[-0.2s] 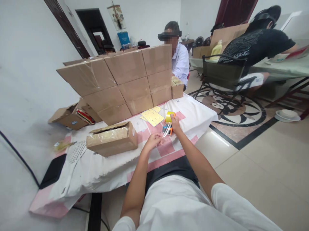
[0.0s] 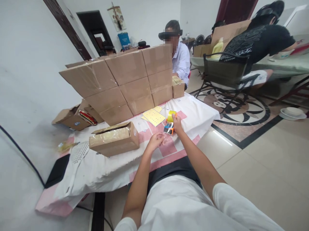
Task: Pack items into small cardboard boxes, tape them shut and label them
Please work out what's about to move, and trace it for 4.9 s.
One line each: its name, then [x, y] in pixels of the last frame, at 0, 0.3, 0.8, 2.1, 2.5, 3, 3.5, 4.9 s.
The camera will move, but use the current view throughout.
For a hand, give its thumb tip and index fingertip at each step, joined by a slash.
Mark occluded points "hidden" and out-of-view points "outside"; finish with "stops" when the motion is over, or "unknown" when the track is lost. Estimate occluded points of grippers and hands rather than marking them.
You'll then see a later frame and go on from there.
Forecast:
orange and blue tape dispenser with yellow roll: [170, 122] [172, 123] [163, 119] [143, 121] [139, 123] [141, 123] [141, 124] [157, 116]
strip of clear tape: [165, 137] [166, 138] [159, 138] hidden [133, 134] hidden hidden [151, 132]
left hand: [166, 137]/[165, 136] [167, 136]/[167, 134] [161, 132]/[163, 131] [138, 121]/[141, 118] [134, 123]/[137, 120] [137, 123]/[141, 119] [136, 123]/[141, 118] [151, 132]/[153, 131]
right hand: [172, 113]/[170, 118] [175, 113]/[171, 117] [166, 108]/[160, 114] [141, 120]/[139, 117] [138, 122]/[136, 120] [141, 121]/[136, 120] [142, 121]/[136, 121] [161, 111]/[156, 116]

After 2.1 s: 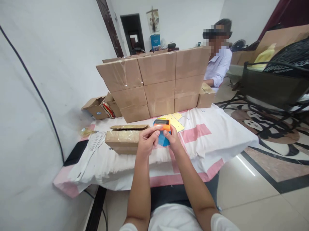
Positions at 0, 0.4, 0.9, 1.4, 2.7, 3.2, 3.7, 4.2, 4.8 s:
orange and blue tape dispenser with yellow roll: [163, 130] [158, 132] [161, 133] [161, 134] [179, 127] [186, 128] [186, 131] [186, 130] [194, 131]
strip of clear tape: hidden [150, 144] hidden hidden [170, 145] [175, 161] [181, 157] [179, 157] [164, 146]
left hand: [159, 131]/[161, 127] [155, 132]/[158, 128] [158, 134]/[162, 129] [157, 134]/[162, 128] [171, 147]/[172, 144] [177, 153]/[179, 149] [180, 150]/[182, 151] [183, 153]/[183, 154] [167, 146]/[167, 142]
right hand: [162, 130]/[159, 124] [159, 131]/[156, 126] [163, 132]/[155, 127] [163, 131]/[155, 128] [186, 124]/[178, 127] [191, 120]/[186, 121] [199, 118]/[187, 122] [196, 119]/[186, 124] [198, 124]/[197, 125]

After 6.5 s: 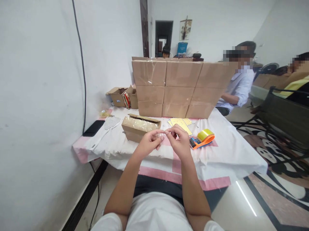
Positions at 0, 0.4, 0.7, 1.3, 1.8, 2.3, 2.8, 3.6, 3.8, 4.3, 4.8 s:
strip of clear tape: [163, 135] [151, 142] [134, 144] [126, 114] [128, 116] [130, 117] [130, 120] stops
left hand: [166, 137]/[167, 134] [149, 146]/[154, 145] [132, 143]/[139, 139] [126, 118]/[125, 115] [125, 121]/[124, 117] [125, 124]/[126, 118] [127, 124]/[126, 120] [126, 121]/[123, 122] [126, 122]/[127, 121] [129, 132]/[132, 126] [131, 132]/[132, 126]
right hand: [166, 131]/[165, 135] [152, 142]/[151, 146] [134, 146]/[132, 149] [130, 110]/[129, 113] [133, 113]/[133, 115] stops

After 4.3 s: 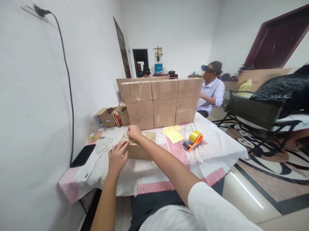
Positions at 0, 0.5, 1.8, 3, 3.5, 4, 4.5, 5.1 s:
left hand: [127, 149]/[129, 143] [129, 148]/[129, 143] [132, 134]/[132, 131] [127, 130]/[124, 134] stops
right hand: [129, 131]/[128, 132] [128, 131]/[128, 132] [129, 130]/[129, 130] [163, 144]/[161, 145] [163, 140]/[161, 138] [162, 140]/[160, 139] [162, 143]/[161, 145] [158, 146]/[156, 147]

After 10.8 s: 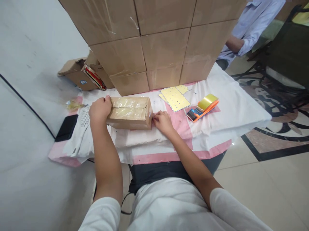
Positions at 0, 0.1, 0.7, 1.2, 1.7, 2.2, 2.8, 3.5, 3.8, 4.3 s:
small oblong cardboard box: [129, 112] [130, 112] [128, 112] [128, 113] [128, 114] stops
small blue and white label: [153, 115] [153, 115] [159, 115] [169, 105] [161, 97] [172, 94] stops
right hand: [155, 120]/[152, 120] [156, 118]/[152, 118] [159, 114]/[158, 115] [170, 104]/[167, 105] [162, 100]/[159, 99] [157, 103]/[158, 103] [154, 111]/[155, 112] [150, 113]/[153, 113] [151, 115]/[151, 115] [155, 118]/[150, 113]

